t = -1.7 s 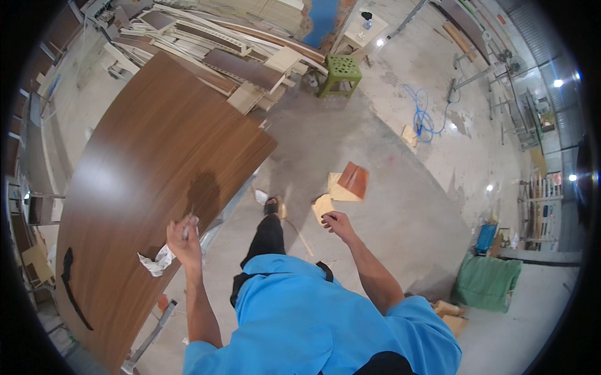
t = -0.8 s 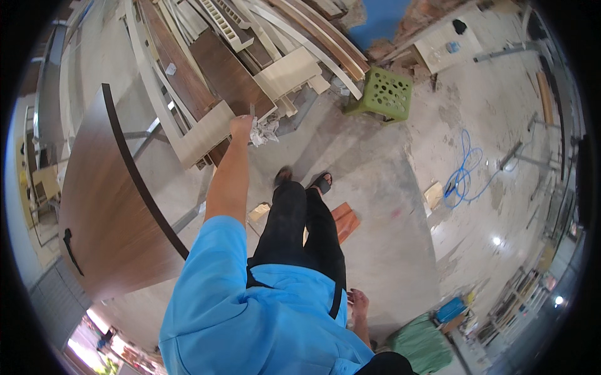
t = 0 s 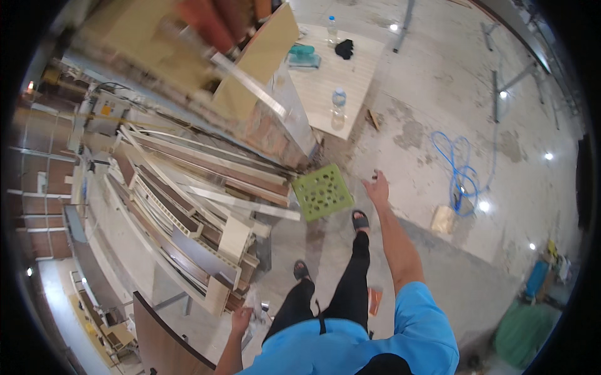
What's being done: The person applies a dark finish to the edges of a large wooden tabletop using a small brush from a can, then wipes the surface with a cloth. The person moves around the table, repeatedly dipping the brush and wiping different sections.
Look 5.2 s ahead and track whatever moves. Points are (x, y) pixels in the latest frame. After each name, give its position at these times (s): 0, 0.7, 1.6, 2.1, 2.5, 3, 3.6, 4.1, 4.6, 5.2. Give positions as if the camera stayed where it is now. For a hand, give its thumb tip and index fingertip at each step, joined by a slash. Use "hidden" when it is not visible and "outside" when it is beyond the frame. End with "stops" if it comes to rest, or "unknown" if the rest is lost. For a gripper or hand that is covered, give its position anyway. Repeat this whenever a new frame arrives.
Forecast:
stained white cloth: (255, 321) (351, 276) (290, 369) outside (202, 336) (224, 355) (234, 360) (166, 328) (160, 319) (190, 338)
clear plastic bottle with blue label: (338, 107) (359, 90) outside outside outside outside outside outside outside outside
left hand: (251, 309)/(250, 309) (335, 301)/(332, 291) outside outside outside/(255, 370) outside/(254, 373) outside outside stops
right hand: (362, 180)/(375, 168) (352, 96)/(354, 83) (294, 359)/(300, 362) (255, 373)/(259, 372) (209, 329)/(197, 325) (213, 342)/(209, 339) (210, 333)/(200, 330) (182, 332)/(176, 324) (174, 318)/(165, 310) (196, 327)/(188, 318)

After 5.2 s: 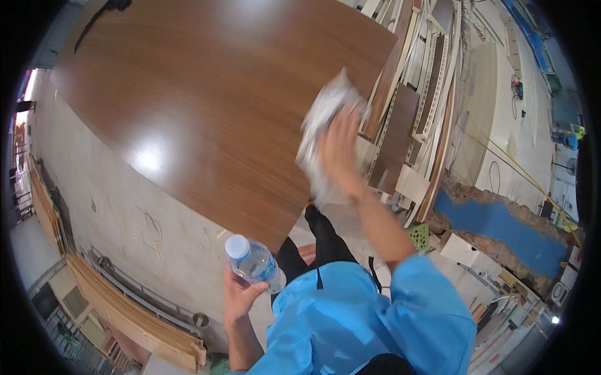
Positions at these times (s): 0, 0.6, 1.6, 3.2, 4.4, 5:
stained white cloth: (327, 131) (349, 93) (362, 88) (233, 208) (154, 193) (175, 204)
clear plastic bottle with blue label: (254, 264) (261, 265) (265, 271) (151, 275) (135, 273) (139, 280)
left hand: (268, 285)/(248, 248) (275, 286)/(255, 249) (278, 287)/(257, 256) (155, 287)/(149, 263) (138, 285)/(134, 263) (140, 291)/(139, 267)
right hand: (325, 127)/(338, 108) (348, 114)/(341, 119) (363, 95)/(374, 85) (227, 185)/(220, 173) (140, 173)/(135, 173) (171, 194)/(166, 192)

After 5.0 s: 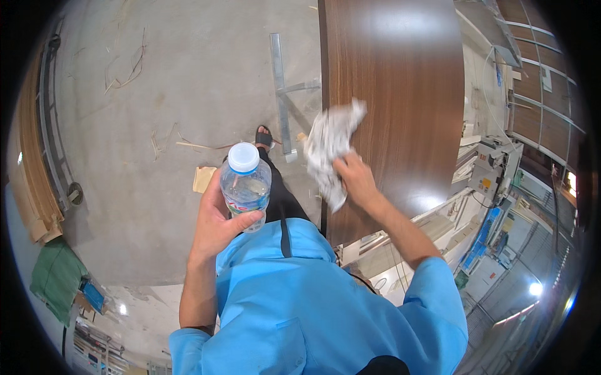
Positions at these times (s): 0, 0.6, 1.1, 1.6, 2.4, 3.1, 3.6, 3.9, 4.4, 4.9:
stained white cloth: (332, 150) (333, 150) (357, 140) (351, 136) (350, 155) (360, 116) (357, 106) (369, 137) (379, 139) (344, 124)
clear plastic bottle with blue label: (245, 187) (251, 175) (270, 170) (257, 172) (266, 190) (270, 174) (293, 158) (317, 151) (331, 148) (304, 182)
left hand: (265, 216)/(245, 162) (267, 208)/(248, 153) (284, 209)/(266, 151) (273, 208)/(253, 150) (281, 225)/(263, 169) (282, 212)/(266, 159) (306, 184)/(290, 140) (336, 147)/(326, 141) (348, 133)/(342, 140) (314, 182)/(308, 170)
right hand: (341, 142)/(336, 134) (360, 143)/(355, 135) (340, 103)/(343, 94) (339, 91)/(340, 86) (348, 126)/(344, 121) (382, 62)/(390, 56) (372, 75)/(382, 58) (395, 147)/(412, 135) (355, 149)/(389, 133) (343, 139)/(339, 109)

